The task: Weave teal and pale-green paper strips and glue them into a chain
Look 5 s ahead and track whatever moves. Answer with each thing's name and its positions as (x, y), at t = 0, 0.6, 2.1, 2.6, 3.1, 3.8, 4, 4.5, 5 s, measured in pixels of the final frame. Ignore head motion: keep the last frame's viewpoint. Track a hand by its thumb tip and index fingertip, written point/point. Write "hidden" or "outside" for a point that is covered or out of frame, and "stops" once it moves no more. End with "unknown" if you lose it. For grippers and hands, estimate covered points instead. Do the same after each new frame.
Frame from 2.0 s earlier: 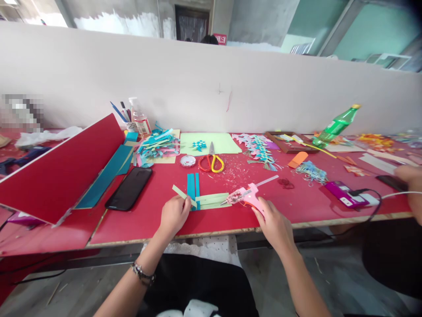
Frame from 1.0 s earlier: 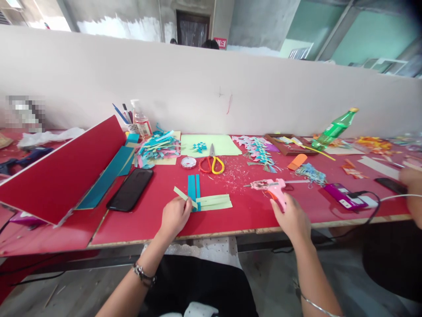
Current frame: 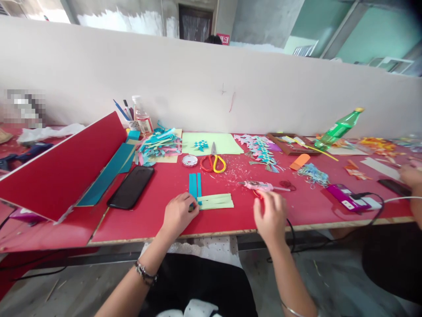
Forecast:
left hand: (195, 206)/(195, 208) (195, 206)/(196, 208) (195, 206)/(195, 208) (196, 206)/(195, 208) (196, 209)/(196, 208) (195, 206)/(195, 206) (195, 206)/(198, 204) (198, 206)/(198, 205) (198, 197)/(194, 203)
right hand: (255, 201)/(256, 193) (206, 223)/(207, 209) (223, 219)/(224, 205) (228, 219)/(229, 207) (221, 204)/(218, 197) (225, 199)/(227, 202) (225, 199)/(224, 195) (211, 196)/(214, 198) (229, 189)/(229, 191)

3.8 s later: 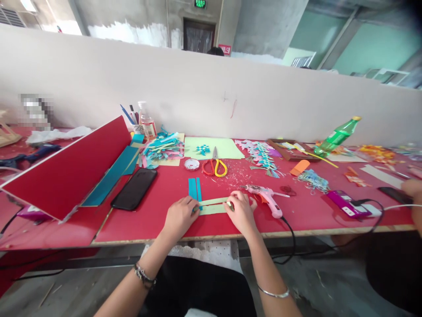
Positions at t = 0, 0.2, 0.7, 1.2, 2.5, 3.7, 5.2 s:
pink hot glue gun: (266, 195) (266, 195) (266, 195) (266, 195) (230, 195) (249, 192) (228, 197)
left hand: (197, 209)/(197, 209) (197, 209)/(200, 207) (200, 209)/(200, 208) (200, 200)/(196, 205) (191, 196)/(188, 205) stops
right hand: (226, 203)/(228, 206) (227, 202)/(226, 199) (213, 199)/(215, 201) (231, 192)/(230, 194) (229, 207)/(235, 193) (208, 211)/(204, 203) (231, 209)/(234, 196)

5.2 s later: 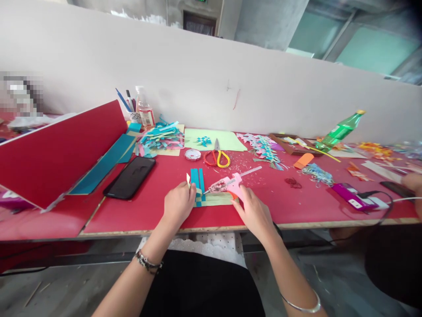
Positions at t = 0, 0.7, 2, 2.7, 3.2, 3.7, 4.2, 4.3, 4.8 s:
pink hot glue gun: (233, 186) (238, 185) (253, 184) (260, 186) (271, 182) (273, 187) stops
left hand: (193, 186)/(189, 195) (193, 185)/(188, 196) (194, 185)/(189, 196) (194, 185)/(189, 196) (196, 186)/(191, 195) (204, 202)/(199, 194) (201, 200)/(198, 196) (198, 196)/(197, 195) (196, 197)/(196, 195)
right hand: (235, 199)/(238, 186) (243, 198)/(244, 186) (255, 198)/(261, 184) (266, 200)/(267, 188) (272, 196)/(278, 184) (230, 202)/(223, 190) (208, 212)/(206, 195) (208, 212)/(207, 195) (210, 211)/(211, 197)

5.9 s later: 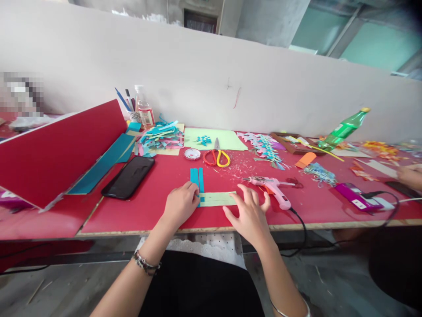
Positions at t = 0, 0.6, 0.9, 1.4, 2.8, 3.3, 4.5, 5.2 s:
woven teal and pale-green paper strips: (206, 196) (206, 196) (207, 196) (200, 196) (190, 196) (191, 194) (192, 193) (196, 190)
left hand: (193, 196)/(195, 196) (192, 196)/(196, 195) (194, 195)/(196, 194) (186, 197)/(181, 183) (200, 175)/(202, 171) (200, 166)/(198, 167) (203, 174)/(204, 170) (196, 163)/(201, 164)
right hand: (227, 205)/(231, 196) (229, 206)/(233, 196) (248, 203)/(249, 193) (260, 200)/(265, 189) (268, 191)/(276, 190) stops

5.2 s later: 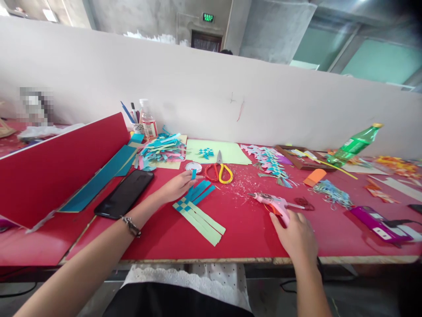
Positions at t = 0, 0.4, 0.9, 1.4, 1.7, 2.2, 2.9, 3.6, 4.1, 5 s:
pink hot glue gun: (277, 206) (278, 207) (235, 181) (210, 187) (209, 188) (210, 187) (218, 181) (222, 179) (224, 177) (241, 171)
woven teal and pale-green paper strips: (195, 210) (194, 218) stops
left hand: (197, 181)/(202, 182) (174, 207)/(182, 211) (171, 228)/(183, 227) (169, 231)/(183, 227) (168, 231)/(182, 226) (168, 230)/(183, 226) (169, 230)/(182, 227) (167, 230)/(182, 226) (168, 230)/(183, 226) (171, 224)/(181, 226)
right hand: (275, 214)/(283, 212) (276, 214)/(285, 214) (240, 195)/(242, 182) (219, 199)/(217, 184) (218, 199)/(215, 186) (220, 197)/(217, 185) (225, 192)/(223, 182) (229, 188)/(227, 178) (232, 186)/(230, 178) (242, 183)/(248, 172)

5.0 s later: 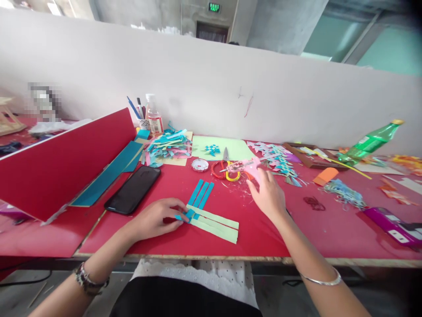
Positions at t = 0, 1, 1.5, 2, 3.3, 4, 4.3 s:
pink hot glue gun: (250, 168) (279, 196) stops
left hand: (180, 220)/(189, 222) (189, 215)/(194, 210) (190, 217)/(192, 215) stops
right hand: (251, 181)/(257, 169) (255, 203)/(246, 193) (213, 206)/(198, 201) (216, 197)/(203, 191) (216, 190)/(206, 182) (211, 202)/(197, 204) (217, 193)/(201, 191)

